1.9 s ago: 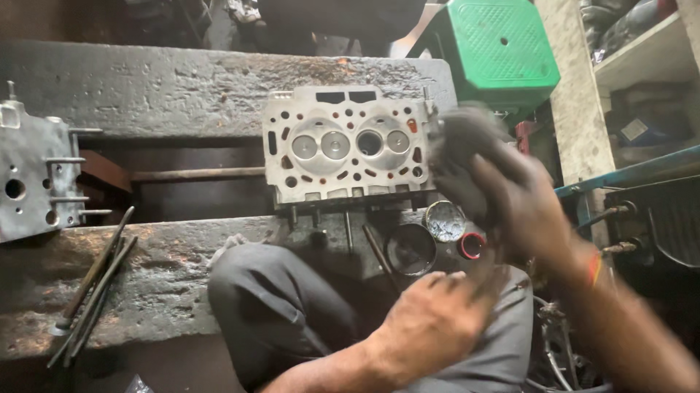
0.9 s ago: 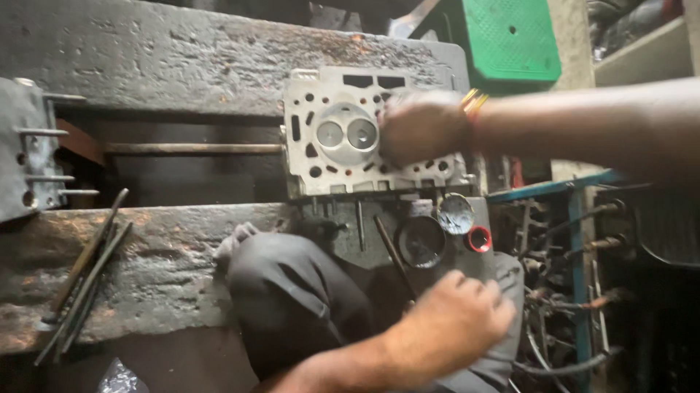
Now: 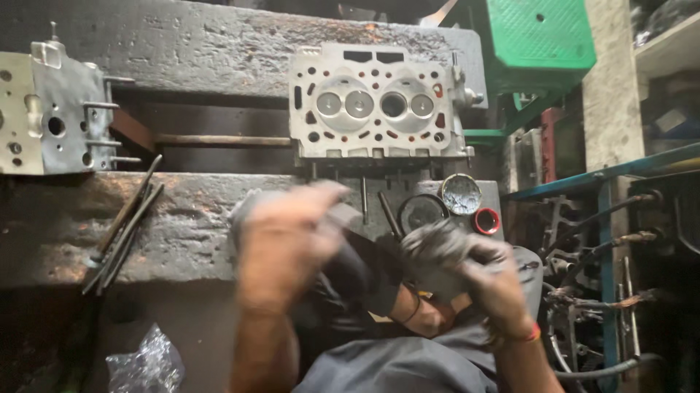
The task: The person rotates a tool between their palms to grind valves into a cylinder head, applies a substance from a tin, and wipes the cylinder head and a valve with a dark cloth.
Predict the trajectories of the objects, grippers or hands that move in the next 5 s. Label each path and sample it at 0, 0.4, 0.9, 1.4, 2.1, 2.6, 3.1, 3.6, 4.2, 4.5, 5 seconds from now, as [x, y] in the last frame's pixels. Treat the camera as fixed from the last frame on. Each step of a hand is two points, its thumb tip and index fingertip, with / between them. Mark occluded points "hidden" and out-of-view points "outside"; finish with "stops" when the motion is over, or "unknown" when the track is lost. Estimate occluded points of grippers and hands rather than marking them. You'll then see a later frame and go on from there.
dark cloth: [435, 253] [344, 212] [347, 220] [344, 233] hidden hidden hidden hidden hidden hidden hidden
metal engine valve: [333, 192] [333, 192] [333, 192] [333, 192] [333, 192] [333, 192] [333, 192] [333, 192] [322, 191] [325, 194] [350, 141]
left hand: [347, 216]/[340, 197] [242, 236]/[214, 207] [266, 206]/[234, 180] [237, 201]/[240, 180] [214, 285]/[213, 261] [257, 342]/[231, 333] [307, 199]/[287, 159] [312, 194]/[306, 175] [302, 196]/[305, 181] [310, 192]/[308, 177] [313, 135]/[321, 131]
right hand: [450, 259]/[445, 253] [363, 233]/[358, 218] [347, 224]/[330, 213] [368, 273]/[363, 237] [494, 278]/[495, 274] [484, 314]/[482, 309] [535, 289]/[543, 266] [421, 244]/[421, 233] [401, 250]/[402, 240] [410, 246]/[409, 236] [412, 248]/[411, 237]

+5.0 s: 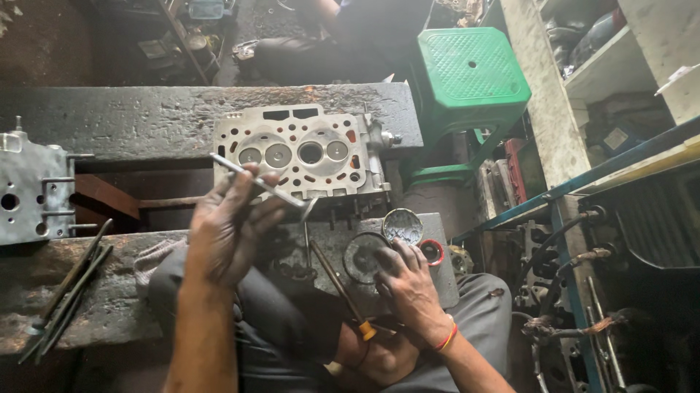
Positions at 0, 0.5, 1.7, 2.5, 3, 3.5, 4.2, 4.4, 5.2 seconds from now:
metal engine valve: [266, 186] [280, 196] [285, 204] [309, 210] [334, 233] [301, 223] [332, 237] [349, 250] [348, 249]
left hand: [249, 184]/[259, 180] [279, 200]/[278, 186] [294, 212]/[289, 198] [321, 220]/[317, 203] [352, 247]/[344, 234] [330, 239]/[321, 225] [347, 250]/[339, 236] [363, 262]/[354, 250] [369, 268]/[360, 253]
right hand: [381, 287]/[379, 275] [381, 290]/[376, 269] [372, 291]/[370, 274] [375, 285]/[374, 272] [407, 276]/[396, 240] [375, 304]/[391, 261] [391, 317]/[398, 280] [390, 299]/[412, 281] [385, 290]/[383, 304]

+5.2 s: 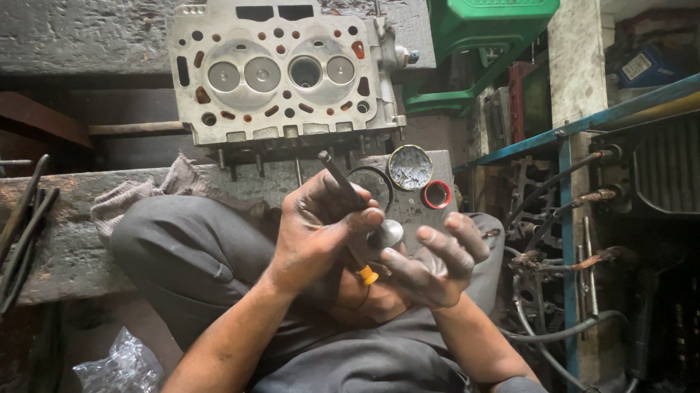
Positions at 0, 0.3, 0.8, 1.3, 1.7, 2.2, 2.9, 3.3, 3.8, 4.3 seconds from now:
metal engine valve: [357, 200] [357, 202] [355, 206] [352, 206] [349, 209] [345, 211] [339, 205] [337, 206] [332, 190] [355, 89]
left hand: [373, 216]/[364, 199] [371, 221]/[367, 202] [370, 225]/[366, 203] [364, 228]/[362, 203] [368, 231]/[355, 207] [372, 232]/[349, 211] [371, 224]/[345, 206] [364, 223]/[343, 205] [352, 195]/[342, 182] [393, 273]/[387, 242]
right hand: [388, 237]/[388, 253] [391, 229]/[398, 221] [383, 248]/[389, 258] [380, 239]/[383, 227] [387, 243]/[396, 227] [386, 260]/[383, 270] [383, 242]/[383, 255] [385, 235]/[399, 222] [377, 236]/[392, 206] [378, 117]/[365, 63]

